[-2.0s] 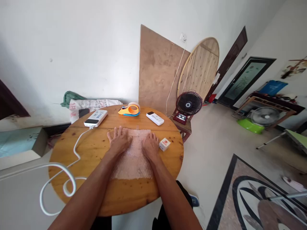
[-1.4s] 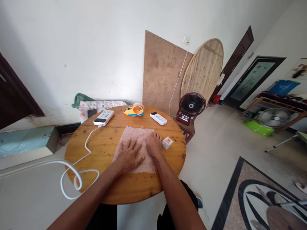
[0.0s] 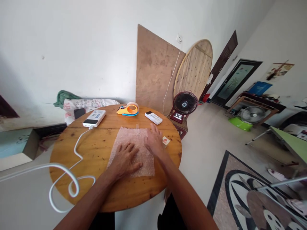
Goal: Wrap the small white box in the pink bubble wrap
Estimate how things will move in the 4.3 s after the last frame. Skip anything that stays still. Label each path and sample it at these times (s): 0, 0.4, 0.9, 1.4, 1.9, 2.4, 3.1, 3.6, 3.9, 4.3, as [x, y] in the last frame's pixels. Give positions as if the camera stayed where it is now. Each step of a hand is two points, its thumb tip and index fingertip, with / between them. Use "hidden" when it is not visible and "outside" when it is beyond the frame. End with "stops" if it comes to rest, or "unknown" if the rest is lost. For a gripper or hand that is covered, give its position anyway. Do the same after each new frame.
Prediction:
small white box: [166, 141] [164, 139] [128, 174] [142, 148] [136, 148] [132, 150] stops
pink bubble wrap sheet: [133, 151] [133, 151] [133, 151] [133, 151] [133, 151] [133, 151] [133, 151] [133, 151] [133, 151] [129, 147]
left hand: [140, 163]/[139, 150] [140, 164]/[139, 152] [139, 158]/[138, 151] [140, 164]/[137, 141] [130, 169]/[128, 147] [129, 170]/[127, 147] [129, 170]/[127, 147] [128, 169]/[126, 148] [122, 178]/[127, 160] [121, 175]/[129, 162]
right hand: [147, 137]/[147, 129] [164, 142]/[166, 135] [131, 177]/[126, 166] [143, 149]/[142, 148] [137, 152]/[137, 144] [137, 156]/[135, 147] [137, 155]/[134, 145] [138, 155]/[136, 142] [143, 162]/[141, 149] [146, 166]/[139, 164]

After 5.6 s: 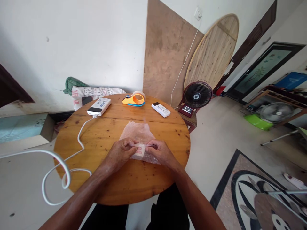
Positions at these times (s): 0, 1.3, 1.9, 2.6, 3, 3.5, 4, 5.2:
pink bubble wrap sheet: [139, 142] [136, 138] [134, 141] [133, 141] [137, 140] [140, 137] [140, 135] [146, 144]
left hand: [140, 148]/[135, 151] [139, 147]/[141, 145] [125, 145]/[124, 141] [123, 149]/[121, 152] [130, 146]/[125, 151] [136, 153]/[137, 153] [135, 156]/[141, 156] [133, 158]/[143, 156]
right hand: [146, 149]/[147, 150] [141, 154]/[138, 150] [140, 154]/[138, 151] [139, 154]/[139, 152] [139, 155]/[140, 153] [139, 154]/[140, 154] [139, 157]/[139, 154] [148, 148]/[154, 153]

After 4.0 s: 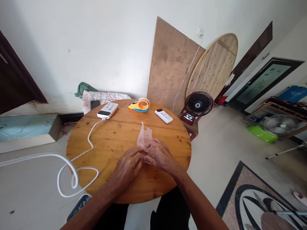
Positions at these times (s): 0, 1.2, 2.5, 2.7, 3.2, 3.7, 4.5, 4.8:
pink bubble wrap sheet: [144, 139] [149, 148] [146, 143] [144, 142] stops
left hand: [140, 157]/[145, 158] [138, 160]/[147, 158] [139, 158]/[144, 160] [138, 161]/[146, 160] [136, 160]/[144, 160] [136, 159]/[145, 157] [138, 152]/[143, 151] [141, 153]/[142, 157]
right hand: [143, 158]/[144, 155] [152, 151]/[156, 156] [148, 146]/[155, 136] [148, 145]/[154, 134] [148, 155]/[147, 137] [146, 154]/[145, 142] [142, 176]/[138, 151] [142, 174]/[139, 148]

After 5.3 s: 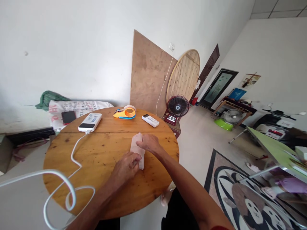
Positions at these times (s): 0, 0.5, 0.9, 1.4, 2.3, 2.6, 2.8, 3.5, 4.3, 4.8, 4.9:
pink bubble wrap sheet: [138, 150] [137, 150] [137, 149] [138, 151] [138, 151] [138, 148] [139, 148] [138, 149] [137, 156] [137, 158] [137, 159]
left hand: [135, 164]/[140, 161] [134, 164]/[141, 163] [134, 164]/[141, 162] [134, 163]/[141, 164] [134, 165]/[143, 163] [135, 165]/[141, 165] [135, 164]/[142, 166] [136, 166]/[141, 167] [135, 164]/[139, 161] [134, 161]/[134, 147] [134, 161]/[136, 150]
right hand: [139, 142]/[143, 143] [140, 141]/[141, 142] [139, 141]/[140, 146] [139, 145]/[136, 146] [138, 144]/[139, 140] [138, 141]/[138, 139] [141, 138]/[140, 136] [140, 141]/[140, 138] [140, 155]/[141, 153] [139, 159]/[139, 157] [140, 161]/[139, 159]

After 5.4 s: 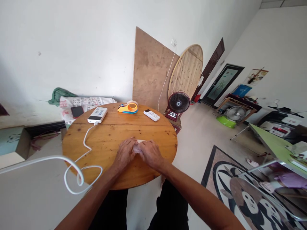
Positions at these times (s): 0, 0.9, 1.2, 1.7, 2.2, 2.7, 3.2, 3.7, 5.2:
pink bubble wrap sheet: [138, 148] [143, 148] [144, 147] [146, 146] [146, 150] [145, 150] [146, 151] [144, 150] [144, 147]
left hand: [135, 148]/[138, 144] [144, 151]/[145, 144] [145, 146]/[146, 146] [147, 147]/[149, 145] [148, 148]/[150, 145] [148, 148]/[149, 142] [148, 149]/[149, 144] [147, 146]/[147, 144] [145, 145]/[143, 136]
right hand: [141, 151]/[139, 149] [147, 151]/[144, 147] [147, 146]/[152, 132] [147, 148]/[149, 136] [147, 149]/[149, 139] [150, 145]/[151, 138] [151, 145]/[149, 143] [149, 145]/[145, 146] [144, 153]/[145, 141]

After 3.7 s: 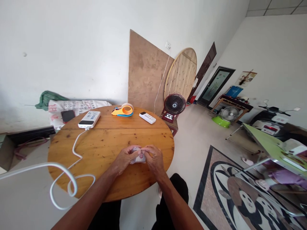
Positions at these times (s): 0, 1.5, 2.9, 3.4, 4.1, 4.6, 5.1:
small white box: [139, 156] [139, 151] [137, 145] [137, 146] [136, 145] [137, 147] hidden
pink bubble wrap sheet: [139, 155] [138, 151] [137, 146] stops
left hand: [141, 151]/[142, 148] [140, 149]/[138, 139] [134, 149]/[130, 138] [132, 147]/[128, 140] [133, 149]/[134, 144] stops
right hand: [144, 149]/[140, 150] [139, 159]/[140, 145] [146, 145]/[145, 139] [142, 151]/[141, 141] [139, 136]/[138, 131] [137, 140]/[135, 142] [140, 149]/[136, 144]

